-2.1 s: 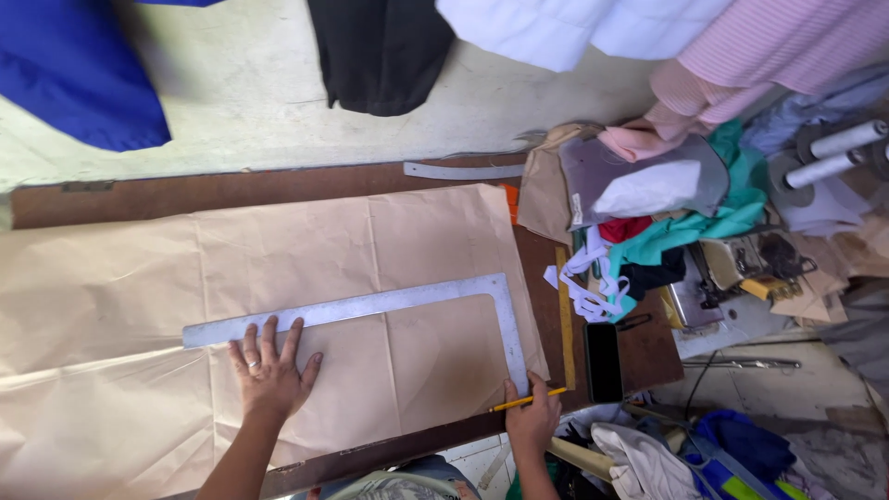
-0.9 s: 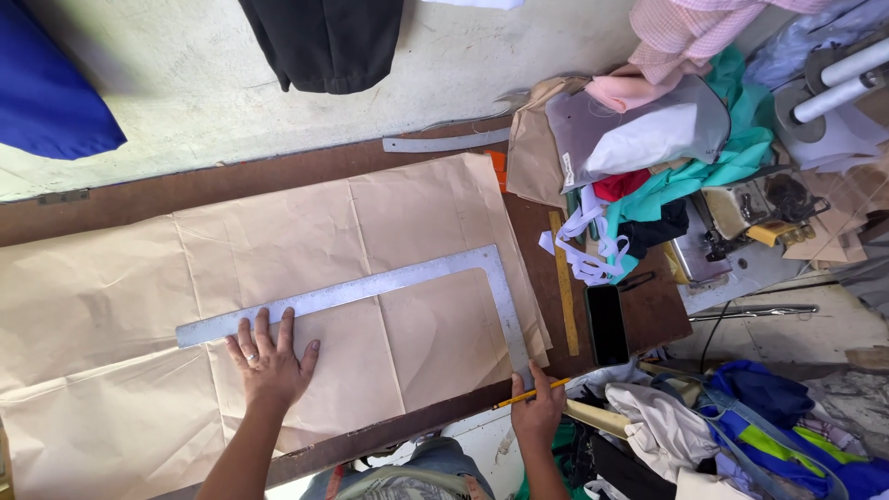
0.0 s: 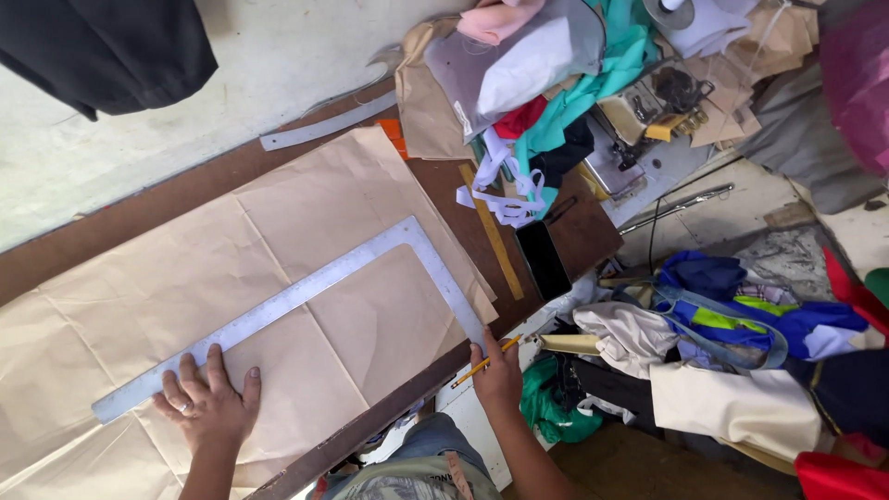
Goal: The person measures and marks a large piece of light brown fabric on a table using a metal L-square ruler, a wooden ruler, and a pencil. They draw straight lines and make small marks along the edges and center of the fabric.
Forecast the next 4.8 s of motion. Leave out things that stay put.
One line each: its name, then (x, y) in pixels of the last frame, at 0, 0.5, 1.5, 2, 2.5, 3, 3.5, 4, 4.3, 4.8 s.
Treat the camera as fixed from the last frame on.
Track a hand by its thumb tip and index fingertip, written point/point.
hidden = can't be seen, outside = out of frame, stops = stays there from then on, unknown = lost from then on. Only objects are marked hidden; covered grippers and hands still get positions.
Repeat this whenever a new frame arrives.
metal L-square ruler: (320, 281) (319, 281) (316, 283) (319, 282) (323, 280) (320, 281) (311, 289) (294, 291) (301, 287) (305, 287)
yellow pencil: (486, 361) (483, 363) (484, 365) (483, 365) (483, 364) (485, 365) (303, 321) (347, 263) (351, 256) (351, 255)
right hand: (472, 349)/(485, 328) (472, 347)/(485, 328) (472, 350)/(485, 331) (472, 351)/(484, 330) (473, 350)/(486, 331) (474, 349)/(485, 331) (286, 316)/(277, 312) (339, 281)/(327, 264) (346, 275)/(332, 260) (347, 275)/(334, 259)

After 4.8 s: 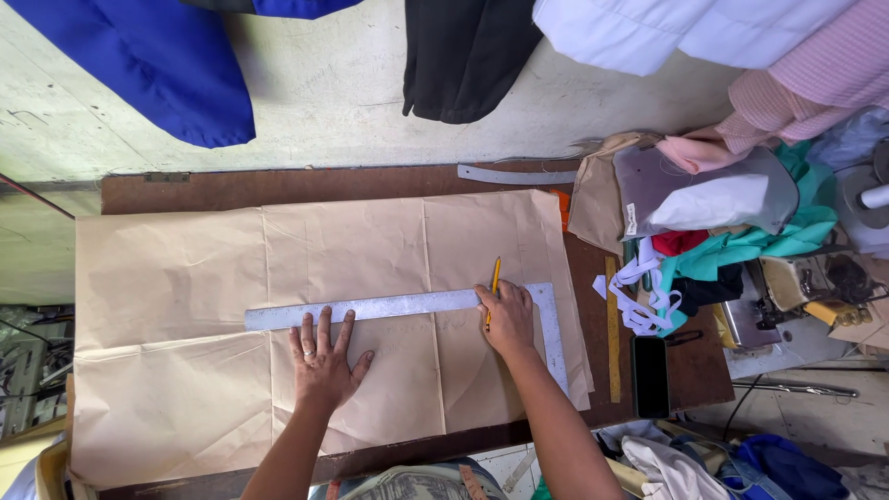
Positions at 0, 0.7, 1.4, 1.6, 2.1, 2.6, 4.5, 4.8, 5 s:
metal L-square ruler: (444, 301) (459, 299) (455, 299) (453, 298) (450, 300) (452, 302) (529, 347) (438, 335) (376, 342)
yellow pencil: (492, 293) (593, 417) (593, 435) (591, 435) (571, 401) (334, 288) hidden (588, 356) (519, 354)
left hand: (372, 354)/(352, 313) (375, 356)/(356, 310) (375, 357)/(356, 312) (376, 358)/(357, 312) (374, 355)/(354, 312) (370, 362)/(355, 319) (429, 365)/(424, 345) (337, 360)/(333, 336) (265, 367)/(256, 339)
right hand: (481, 308)/(476, 289) (568, 407)/(584, 398) (569, 421)/(584, 410) (569, 421)/(582, 411) (565, 394)/(578, 384) (326, 288)/(329, 290) unknown

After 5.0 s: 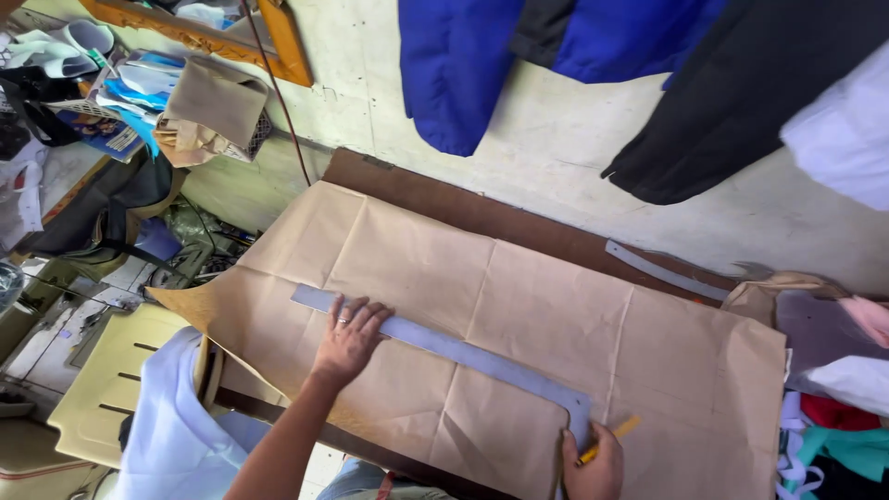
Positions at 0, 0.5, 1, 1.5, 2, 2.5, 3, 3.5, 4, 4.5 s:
metal L-square ruler: (479, 360) (471, 334) (457, 326) stops
yellow pencil: (608, 440) (585, 410) (568, 404) (570, 402) (569, 401) (569, 401) (569, 401) (440, 320) (327, 253) hidden
left hand: (386, 335)/(391, 309) (358, 314)/(330, 287) (371, 296)/(310, 276) (376, 291)/(313, 269) (380, 290)/(315, 268) (380, 292)/(317, 267) (380, 291)/(316, 267) (381, 298)/(323, 274) (355, 298)/(323, 273) (376, 294)/(321, 273)
right hand: (567, 432)/(595, 423) (546, 395)/(574, 388) (529, 390)/(558, 383) (534, 385)/(560, 383) (536, 385)/(562, 381) (535, 384)/(561, 379) (535, 384)/(562, 379) (435, 319)/(436, 310) (326, 252)/(327, 252) (575, 343)/(586, 345)

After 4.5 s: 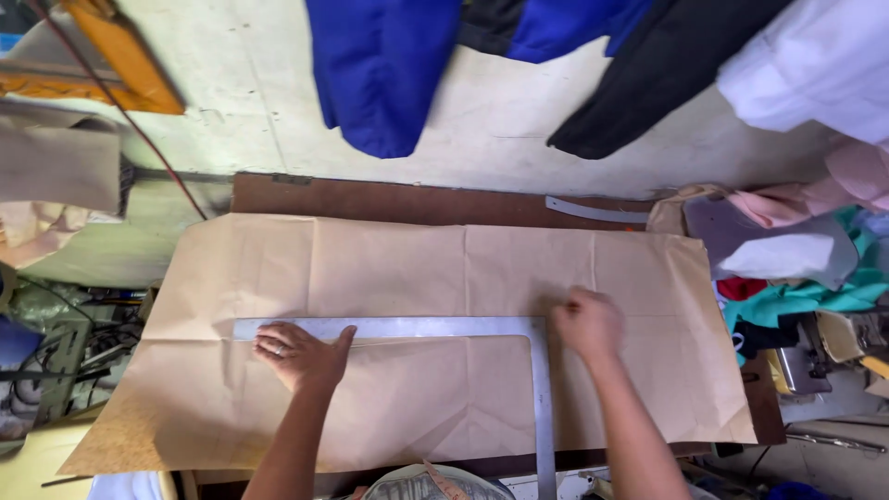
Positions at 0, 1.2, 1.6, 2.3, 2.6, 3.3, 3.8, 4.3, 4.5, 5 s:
metal L-square ruler: (438, 326) (421, 376) (394, 385) (409, 387) (405, 386) (402, 379) (397, 380) (397, 373) stops
yellow pencil: hidden (627, 404) (588, 387) (585, 434) (582, 434) (577, 437) (572, 440) (555, 424) (552, 421) (547, 411)
left hand: (349, 328)/(277, 327) (375, 377)/(368, 384) (368, 365)/(345, 362) (502, 383)/(494, 334) (499, 380)/(491, 333) (500, 381)/(492, 334) (499, 374)/(489, 327) (500, 365)/(487, 321) stops
right hand: (559, 310)/(569, 309) (615, 384)/(611, 368) (567, 381)/(578, 359) (572, 412)/(558, 396) (572, 414)/(555, 398) (560, 416)/(552, 398) (548, 411)/(541, 397) (533, 403)/(532, 387) (531, 400)/(529, 394) (526, 392)/(529, 391)

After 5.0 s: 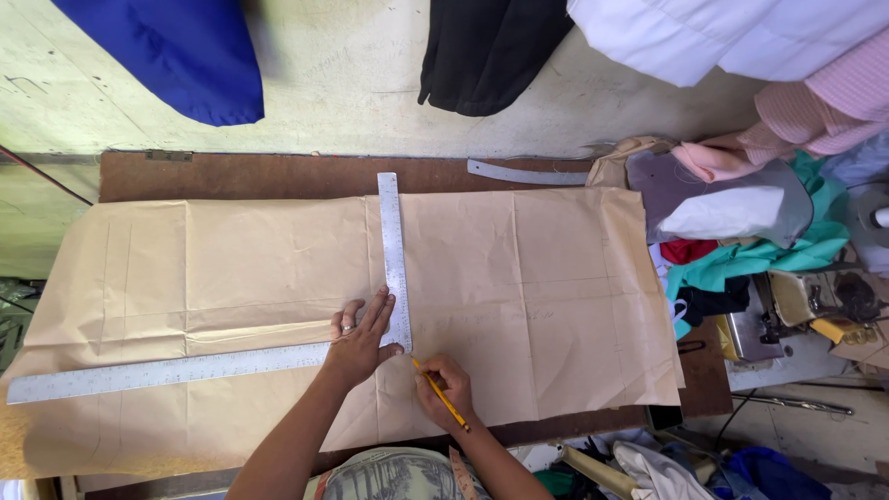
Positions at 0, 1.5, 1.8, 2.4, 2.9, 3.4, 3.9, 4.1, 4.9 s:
metal L-square ruler: (283, 358) (284, 358) (283, 358) (288, 357) (290, 356) (287, 351) (218, 396) (46, 431) outside
yellow pencil: (440, 394) (444, 372) (443, 376) (440, 250) (435, 251) (433, 364) (447, 394) (475, 382) (412, 377)
large light brown sheet: (354, 312) (354, 312) (354, 312) (354, 312) (354, 312) (354, 312) (357, 309) (389, 315) (358, 321)
left hand: (404, 347)/(392, 299) (405, 350)/(392, 295) (403, 352)/(392, 299) (403, 351)/(392, 294) (403, 352)/(392, 296) (403, 354)/(383, 316) (340, 382)/(342, 346) (230, 418)/(226, 375) (172, 395)/(159, 360)
right hand: (420, 375)/(421, 373) (423, 363)/(424, 363) (435, 353)/(434, 355) (426, 240)/(423, 240) (423, 240)/(421, 238) (422, 355)/(418, 341) (426, 392)/(437, 377) (464, 388)/(462, 366) (381, 380)/(408, 354)

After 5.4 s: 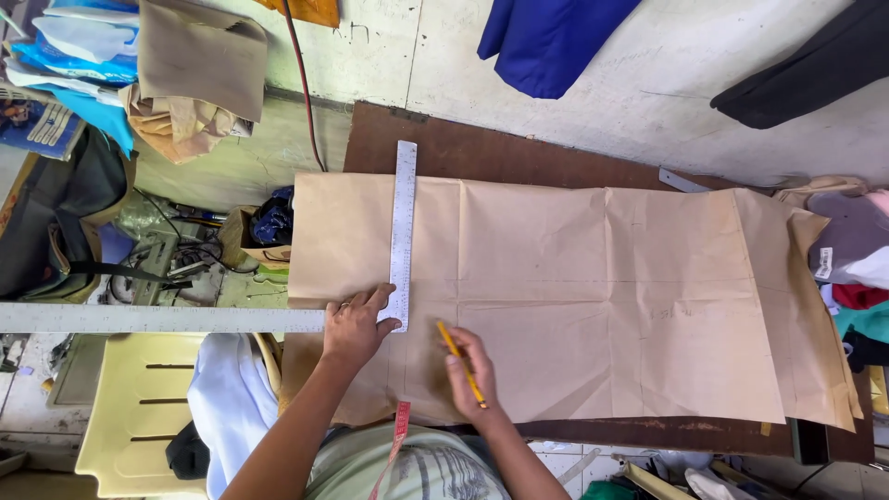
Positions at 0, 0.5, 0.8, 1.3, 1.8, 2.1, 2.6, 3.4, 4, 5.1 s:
metal L-square ruler: (264, 319) (264, 317) (263, 317) (261, 316) (262, 318) (263, 316) (265, 316) (365, 316) (434, 304) (425, 301)
yellow pencil: (461, 364) (448, 364) (445, 364) (439, 355) (451, 299) (446, 257) (443, 254) (620, 385) (780, 457) (657, 384)
large light brown sheet: (556, 299) (556, 299) (556, 299) (556, 299) (556, 299) (556, 299) (556, 299) (499, 275) (557, 280) (557, 280)
wooden ruler: (765, 429) (765, 429) (765, 429) (765, 429) (765, 429) (765, 429) (765, 429) (765, 429) (745, 421) (567, 398)
left hand: (397, 321)/(391, 290) (397, 317)/(389, 285) (397, 317)/(389, 284) (395, 317)/(392, 284) (395, 318)/(392, 285) (393, 316)/(389, 283) (394, 316)/(390, 283) (451, 324)/(444, 285) (526, 335)/(518, 311) (581, 387)/(571, 341)
right hand: (451, 357)/(449, 330) (429, 352)/(429, 350) (426, 353)/(428, 349) (419, 342)/(420, 340) (440, 289)/(437, 280) (438, 249)/(437, 246) (435, 245)/(434, 241) (606, 383)/(613, 369) (758, 438)/(756, 450) (650, 377)/(640, 365)

